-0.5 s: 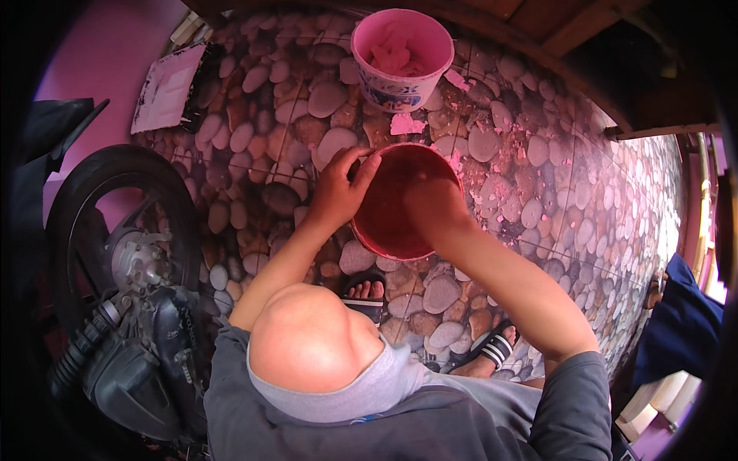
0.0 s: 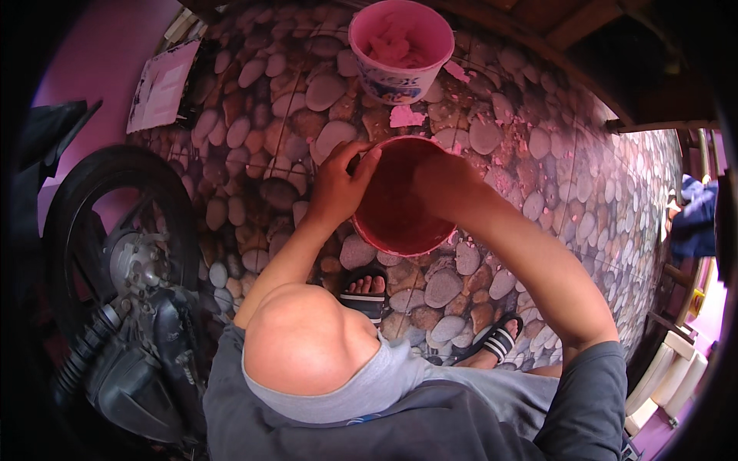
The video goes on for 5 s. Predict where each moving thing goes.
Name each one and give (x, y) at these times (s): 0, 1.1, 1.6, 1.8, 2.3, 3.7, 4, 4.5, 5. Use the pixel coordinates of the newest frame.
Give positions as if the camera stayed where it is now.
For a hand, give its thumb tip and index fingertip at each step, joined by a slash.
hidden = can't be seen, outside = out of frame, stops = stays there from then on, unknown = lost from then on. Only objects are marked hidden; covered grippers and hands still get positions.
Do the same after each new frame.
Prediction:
white paint bucket with red interior: (405, 196) (409, 196) (412, 196) (411, 196) (412, 198) (415, 201) (397, 170) (402, 170) (402, 168)
metal paint scraper with dark handle: hidden (399, 196) (400, 199) (408, 179) hidden hidden (456, 186) (438, 239) (426, 241)
left hand: (376, 154)/(371, 145) (378, 154)/(374, 147) (384, 152)/(377, 147) (381, 154)/(375, 148) (384, 155)/(377, 149) (389, 159)/(382, 152) (375, 154)/(364, 137) (417, 186)/(408, 165) (403, 181)/(390, 164)
right hand: (426, 194)/(430, 192) (416, 211)/(414, 207) (413, 209)/(411, 210) (420, 203)/(424, 204) (434, 205)/(435, 204) (430, 214)/(426, 207) (505, 216)/(482, 190) (459, 282)/(448, 238) (448, 280)/(442, 242)

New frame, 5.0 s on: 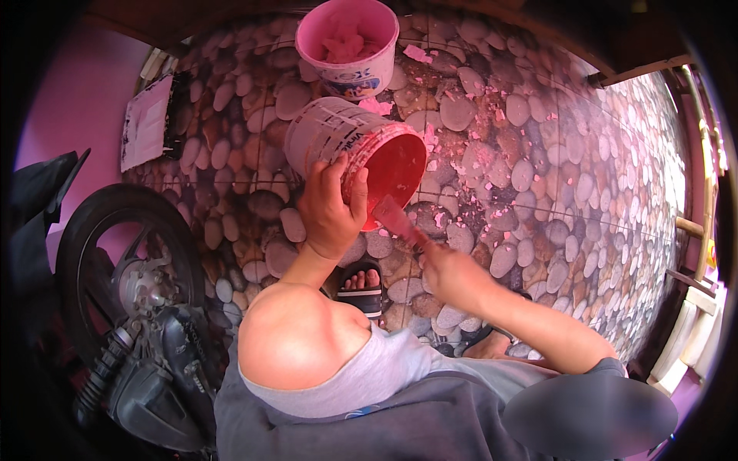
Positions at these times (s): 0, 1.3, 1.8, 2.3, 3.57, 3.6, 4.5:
white paint bucket with red interior: (357, 159) (356, 157) (353, 159) (356, 155) (395, 183) stops
metal paint scraper with dark handle: (404, 227) (430, 202) (420, 212) (406, 226) (449, 180) (443, 181) (407, 143)
left hand: (361, 171)/(344, 158) (370, 178)/(354, 158) (357, 170)/(340, 154) (362, 170)/(348, 154) (378, 132)/(374, 136) (377, 131)/(374, 136) (370, 133)/(367, 136)
right hand: (432, 264)/(420, 226) (461, 241)/(450, 201) (447, 243)/(441, 216) (434, 244)/(420, 226) (476, 191)/(472, 178) (476, 193)/(471, 179) (435, 160)/(429, 146)

